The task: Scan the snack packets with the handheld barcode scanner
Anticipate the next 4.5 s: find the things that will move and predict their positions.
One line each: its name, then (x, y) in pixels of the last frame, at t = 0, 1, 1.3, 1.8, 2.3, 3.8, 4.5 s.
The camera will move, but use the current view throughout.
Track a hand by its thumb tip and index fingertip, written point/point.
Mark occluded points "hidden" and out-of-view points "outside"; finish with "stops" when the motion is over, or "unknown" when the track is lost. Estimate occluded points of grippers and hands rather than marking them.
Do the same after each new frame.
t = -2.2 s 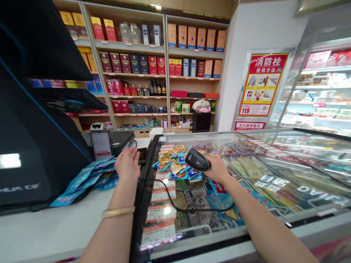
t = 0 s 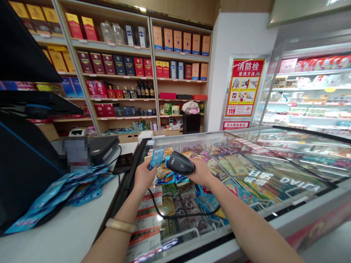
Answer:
black handheld barcode scanner: (181, 164) (185, 162) (185, 163) (188, 158) (188, 158) (179, 166) (183, 162)
blue snack packet: (157, 158) (123, 148) (86, 167) hidden hidden hidden hidden
blue snack packet: hidden hidden hidden hidden hidden (152, 157) (135, 152)
left hand: (157, 166)/(158, 159) (125, 155)/(125, 154) (101, 160)/(93, 164) (136, 155)/(134, 153) (175, 170)/(174, 159) (157, 161)/(151, 160) (140, 155)/(134, 155)
right hand: (183, 173)/(183, 170) (184, 172)/(186, 168) (184, 173)/(186, 168) (189, 167)/(189, 165) (190, 165)/(189, 163) (181, 175)/(182, 173) (183, 172)/(184, 170)

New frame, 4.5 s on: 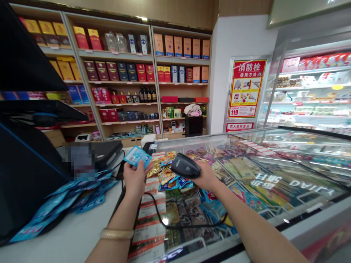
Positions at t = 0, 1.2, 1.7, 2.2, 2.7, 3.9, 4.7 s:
black handheld barcode scanner: (186, 167) (191, 161) (189, 163) (187, 164) (185, 164) (189, 164) (192, 159)
gold snack packet: (154, 169) (154, 169) (152, 167) (155, 165) (160, 158) hidden hidden
left hand: (143, 160)/(137, 160) (148, 166)/(148, 162) (159, 174)/(157, 171) (149, 175)/(152, 173) (155, 169)/(156, 169) unknown
right hand: (187, 177)/(187, 175) (192, 170)/(194, 170) (191, 171)/(192, 171) (187, 175)/(188, 170) (187, 176)/(187, 169) (192, 174)/(190, 171) (194, 168)/(194, 165)

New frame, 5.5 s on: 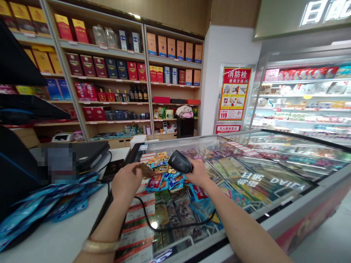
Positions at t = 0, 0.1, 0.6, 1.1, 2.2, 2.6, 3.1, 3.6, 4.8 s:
black handheld barcode scanner: (180, 162) (180, 162) (177, 166) (171, 172) (175, 171) (178, 167) (178, 165) (178, 165) (174, 171)
gold snack packet: (145, 170) (142, 165) (141, 159) (144, 159) hidden hidden hidden hidden hidden
blue snack packet: (155, 182) (155, 182) (155, 182) (155, 182) (155, 182) (155, 182) (157, 181) (138, 165) (148, 165)
left hand: (137, 169)/(140, 166) (130, 167)/(132, 163) (140, 170)/(136, 162) (144, 169)/(140, 158) unknown
right hand: (183, 171)/(182, 168) (184, 171)/(182, 167) (179, 176)/(179, 172) (175, 181)/(175, 177) (177, 180)/(176, 177) (178, 178)/(178, 172) (180, 175)/(179, 171) (181, 174)/(179, 169) (179, 179)/(177, 171)

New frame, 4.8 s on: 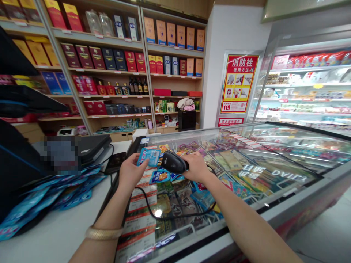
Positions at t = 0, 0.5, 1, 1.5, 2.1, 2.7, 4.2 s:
black handheld barcode scanner: (174, 163) (175, 162) (177, 159) (182, 155) (181, 155) (180, 155) (178, 154)
blue snack packet: (149, 157) (149, 158) (95, 152) (48, 234) stops
left hand: (149, 159)/(146, 158) (149, 160)/(146, 159) (104, 159)/(91, 159) (91, 164)/(90, 157) (157, 169)/(162, 160) (139, 156)/(143, 156) (149, 157)/(140, 156)
right hand: (180, 171)/(177, 164) (180, 170)/(179, 164) (179, 170)/(179, 161) (186, 163)/(184, 159) (184, 164)/(183, 158) (183, 164)/(183, 158) (180, 166)/(180, 162)

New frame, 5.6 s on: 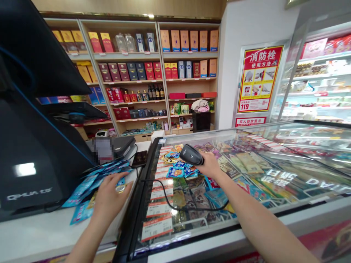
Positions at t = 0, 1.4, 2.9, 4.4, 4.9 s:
black handheld barcode scanner: (191, 155) (192, 157) (189, 162) (192, 158) (191, 158)
blue snack packet: hidden (168, 161) (131, 161) (126, 182) (126, 182)
left hand: (131, 182)/(129, 175) (165, 163)/(167, 163) (133, 163)/(129, 164) (168, 168)/(171, 165) (168, 167)/(169, 162)
right hand: (194, 164)/(193, 159) (193, 166)/(192, 160) (194, 169)/(193, 166) (192, 167)/(193, 160) (193, 166)/(195, 162)

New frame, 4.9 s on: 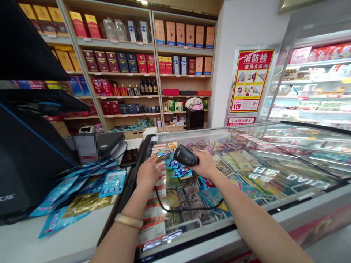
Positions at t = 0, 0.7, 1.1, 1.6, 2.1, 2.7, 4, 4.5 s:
black handheld barcode scanner: (186, 156) (184, 157) (183, 157) (185, 157) (184, 158) (188, 154) (187, 154) (181, 163)
gold snack packet: hidden (158, 155) (160, 154) (143, 152) hidden hidden hidden hidden
blue snack packet: hidden hidden hidden hidden hidden hidden (164, 164) (155, 160)
left hand: (161, 166)/(162, 161) (157, 159)/(152, 158) (158, 160)/(153, 159) (140, 156)/(133, 152) (67, 167)/(76, 163) (145, 162)/(147, 157) (156, 161)/(156, 164) (150, 161)/(149, 159)

